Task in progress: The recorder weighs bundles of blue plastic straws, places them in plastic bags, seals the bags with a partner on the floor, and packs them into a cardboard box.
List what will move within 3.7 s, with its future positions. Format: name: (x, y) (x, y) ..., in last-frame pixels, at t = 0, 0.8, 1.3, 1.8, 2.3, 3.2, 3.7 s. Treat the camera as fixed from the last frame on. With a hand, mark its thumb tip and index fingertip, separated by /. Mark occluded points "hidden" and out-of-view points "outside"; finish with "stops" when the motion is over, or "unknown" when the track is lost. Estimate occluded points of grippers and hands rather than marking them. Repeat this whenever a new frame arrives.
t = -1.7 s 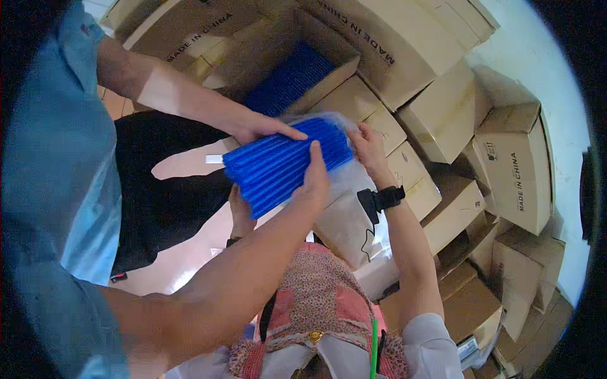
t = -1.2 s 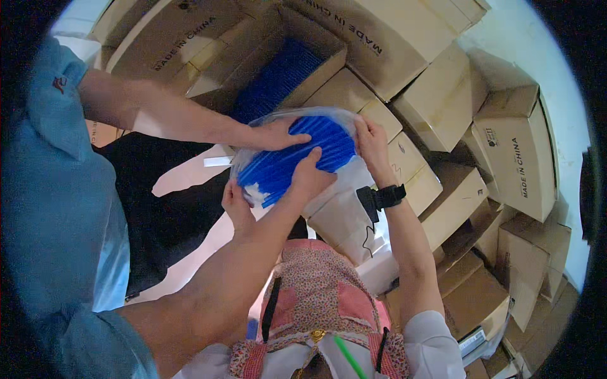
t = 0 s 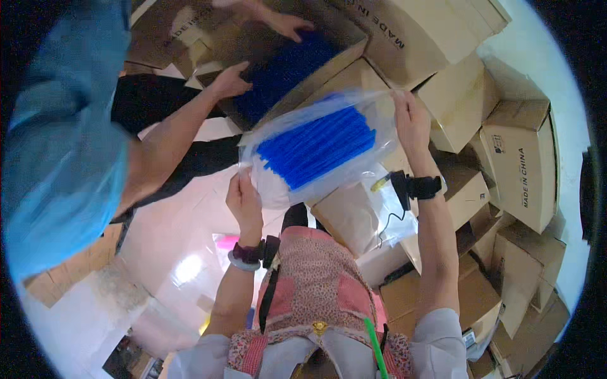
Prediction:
clear plastic bag of blue straws: (318, 147) (316, 149) (312, 144) (325, 145) (326, 139) (324, 149) (339, 158)
left hand: (245, 180)/(250, 175) (274, 205)/(266, 185) (274, 202)/(262, 177) (275, 179)/(268, 165) (263, 165)/(257, 161) (270, 172)/(260, 164) (318, 138)/(291, 112)
right hand: (396, 101)/(397, 107) (392, 92)/(393, 90) (391, 136)/(397, 119) (400, 115)/(427, 93) (400, 103)/(407, 93) (399, 123)/(407, 108) (370, 80)/(380, 85)

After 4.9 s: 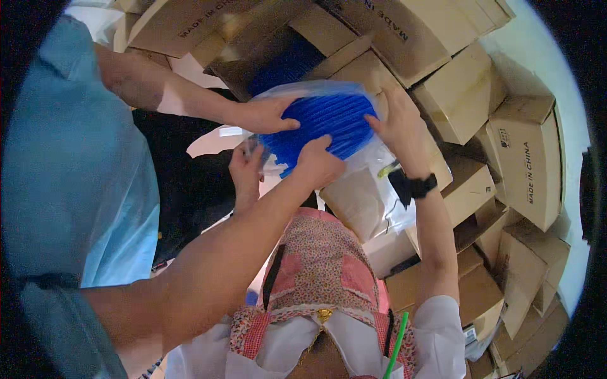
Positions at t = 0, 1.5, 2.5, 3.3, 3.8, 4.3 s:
clear plastic bag of blue straws: (318, 128) (327, 133) (348, 171) (332, 172) (332, 183) (322, 163)
left hand: (343, 167)/(330, 155) (273, 164)/(273, 181) (295, 173)/(293, 169) (269, 173)/(267, 177) (263, 179)/(252, 171) (292, 223)/(291, 228)
right hand: (371, 108)/(384, 83) (397, 97)/(406, 88) (408, 160)/(406, 148) (413, 151)/(410, 144) (405, 164)/(417, 139) (367, 89)/(376, 83)

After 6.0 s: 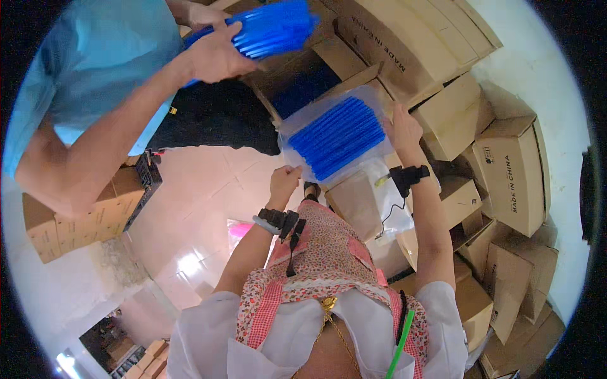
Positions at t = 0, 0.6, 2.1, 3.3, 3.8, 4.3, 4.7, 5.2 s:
clear plastic bag of blue straws: (337, 135) (345, 126) (330, 139) (440, 354) outside outside outside outside
left hand: (301, 169)/(298, 180) (313, 137)/(328, 138) (279, 153)/(278, 156) (504, 335)/(513, 328) unknown
right hand: (387, 115)/(393, 107) (383, 112)/(384, 111) (381, 113)/(384, 115) outside outside outside outside outside

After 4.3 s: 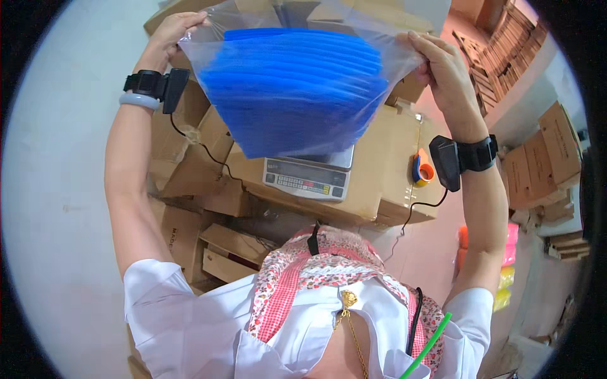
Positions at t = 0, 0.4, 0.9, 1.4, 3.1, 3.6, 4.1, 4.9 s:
clear plastic bag of blue straws: (294, 85) (305, 82) (302, 92) (275, 57) stops
bunch of blue straws: hidden hidden hidden hidden hidden (254, 195) (259, 217) (259, 123)
left hand: (203, 17)/(206, 25) (237, 22)/(239, 29) (250, 23)/(248, 34) (204, 27)/(206, 44) (199, 150)/(209, 150) (247, 191)/(256, 167) (250, 214)/(250, 197) (251, 120)/(257, 106)
right hand: (411, 35)/(396, 40) (377, 48)/(368, 54) (384, 50)/(375, 48) (441, 56)/(432, 49) unknown

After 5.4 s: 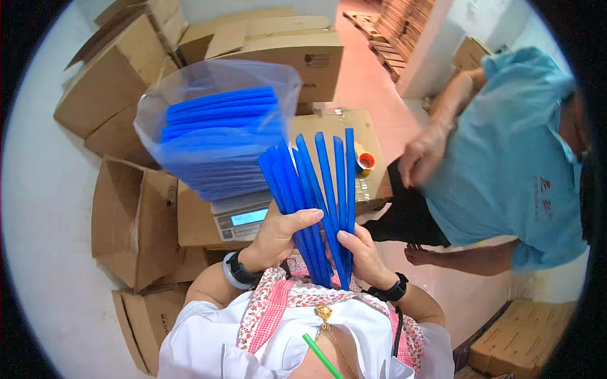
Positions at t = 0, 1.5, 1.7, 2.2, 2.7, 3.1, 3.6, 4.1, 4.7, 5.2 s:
clear plastic bag of blue straws: (220, 130) (220, 130) (220, 130) (220, 130) (220, 130) (235, 140) (261, 165) (417, 208) (414, 212) (409, 205)
bunch of blue straws: (334, 204) (456, 278) (456, 280) (497, 219) (230, 112) hidden hidden hidden hidden hidden
bunch of blue straws: (295, 210) (387, 221) (390, 207) hidden hidden hidden hidden hidden hidden hidden
left hand: (321, 214)/(325, 190) (402, 203)/(397, 197) (396, 191)/(394, 185) (289, 230)/(294, 221) (114, 141)/(124, 139) (147, 121)/(143, 137) (103, 152)/(108, 176) (309, 178)/(315, 204) (378, 239)/(371, 256) (382, 240)/(379, 236)
right hand: (337, 236)/(326, 228) (416, 294)/(424, 281) (417, 299)/(423, 287) (449, 223)/(458, 194) (260, 133)/(256, 112) (322, 106)/(328, 76) (407, 123)/(393, 133) (500, 182)/(489, 186) (471, 191)/(463, 197) (461, 189)/(456, 187)

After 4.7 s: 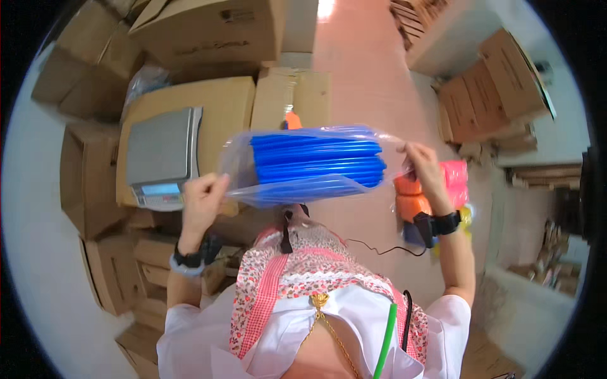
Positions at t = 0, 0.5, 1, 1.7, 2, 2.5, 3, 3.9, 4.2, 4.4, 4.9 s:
clear plastic bag of blue straws: (315, 166) (317, 161) (305, 153) (308, 157) (313, 159) (340, 166) (341, 169) (312, 163) (303, 156) (310, 148) (295, 133)
left hand: (223, 175)/(219, 195) (241, 183)/(242, 180) (241, 195)/(242, 187) (222, 148)/(241, 139) (235, 160)/(246, 145) (273, 167)/(268, 160) (288, 181)/(279, 180) (240, 179)/(253, 170) (255, 185)/(247, 182) (250, 162)/(251, 168) (208, 149)/(205, 154)
right hand: (411, 142)/(402, 152) (397, 141)/(394, 142) (373, 102)/(353, 71) (355, 89)/(338, 98) (348, 91)/(334, 103) (310, 122)/(308, 139) unknown

